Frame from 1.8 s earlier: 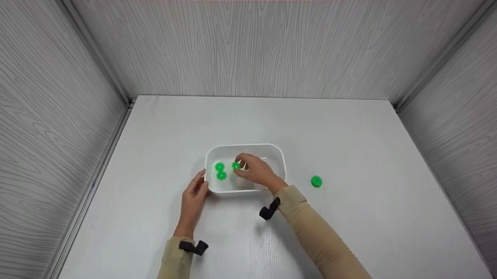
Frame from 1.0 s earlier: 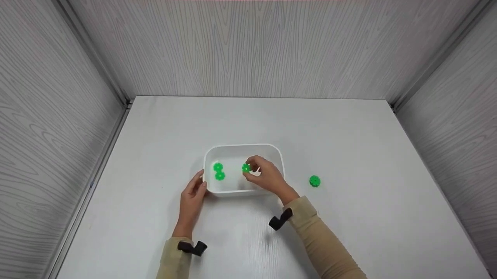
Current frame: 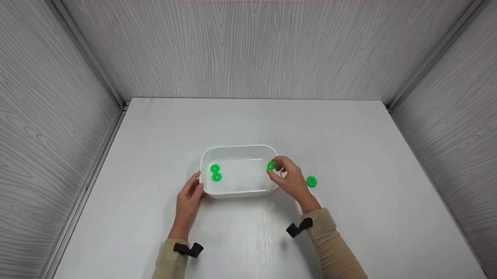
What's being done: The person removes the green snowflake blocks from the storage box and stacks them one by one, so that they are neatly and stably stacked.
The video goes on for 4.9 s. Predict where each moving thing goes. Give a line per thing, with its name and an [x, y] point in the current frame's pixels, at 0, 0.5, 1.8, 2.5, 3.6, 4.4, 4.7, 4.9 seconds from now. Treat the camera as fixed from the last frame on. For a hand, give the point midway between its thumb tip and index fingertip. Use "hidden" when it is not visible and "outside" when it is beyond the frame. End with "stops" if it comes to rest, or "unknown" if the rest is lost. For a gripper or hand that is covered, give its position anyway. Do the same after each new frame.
green snowflake block: [270, 166] [284, 169] [314, 179] stops
right hand: [267, 163] [280, 167] [310, 175] [308, 178] [300, 178] [277, 166] [265, 163] [258, 162]

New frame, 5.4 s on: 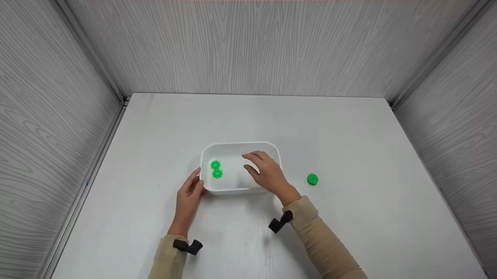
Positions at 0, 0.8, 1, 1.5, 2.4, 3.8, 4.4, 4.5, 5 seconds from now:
green snowflake block: [217, 174] [217, 174] [217, 174] [217, 173] [216, 173] [221, 166] [231, 168] [234, 168] [244, 168]
right hand: [240, 158] [217, 164] [216, 168] [215, 171] [214, 171] [217, 164] [230, 165] [232, 166] [242, 165]

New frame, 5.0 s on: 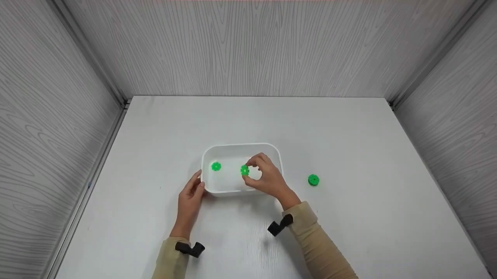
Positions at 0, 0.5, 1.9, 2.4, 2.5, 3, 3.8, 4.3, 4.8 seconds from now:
green snowflake block: [245, 170] [261, 170] [309, 178] [315, 178] stops
right hand: [243, 167] [258, 168] [305, 175] [313, 176] [314, 176] [313, 176] [312, 175] [308, 173] [301, 173]

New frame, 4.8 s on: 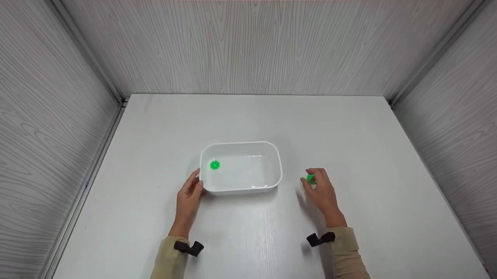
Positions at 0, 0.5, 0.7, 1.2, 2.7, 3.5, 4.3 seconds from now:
right hand: [300, 171] [289, 168] [283, 167] [265, 164] [219, 158] [213, 160] [213, 165]

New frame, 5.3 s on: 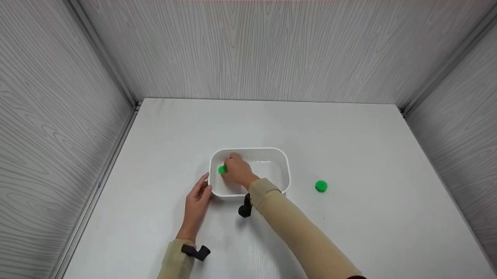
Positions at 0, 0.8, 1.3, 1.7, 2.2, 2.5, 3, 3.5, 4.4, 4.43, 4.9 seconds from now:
green snowflake block: [222, 170] [225, 172] [229, 169] [234, 168] [240, 167] [244, 170] [254, 172] [268, 172] [303, 175] [305, 175] [324, 180]
right hand: [222, 167] [224, 169] [228, 167] [233, 165] [238, 165] [242, 168] [253, 170] [266, 171] [302, 174] [303, 174] [320, 179]

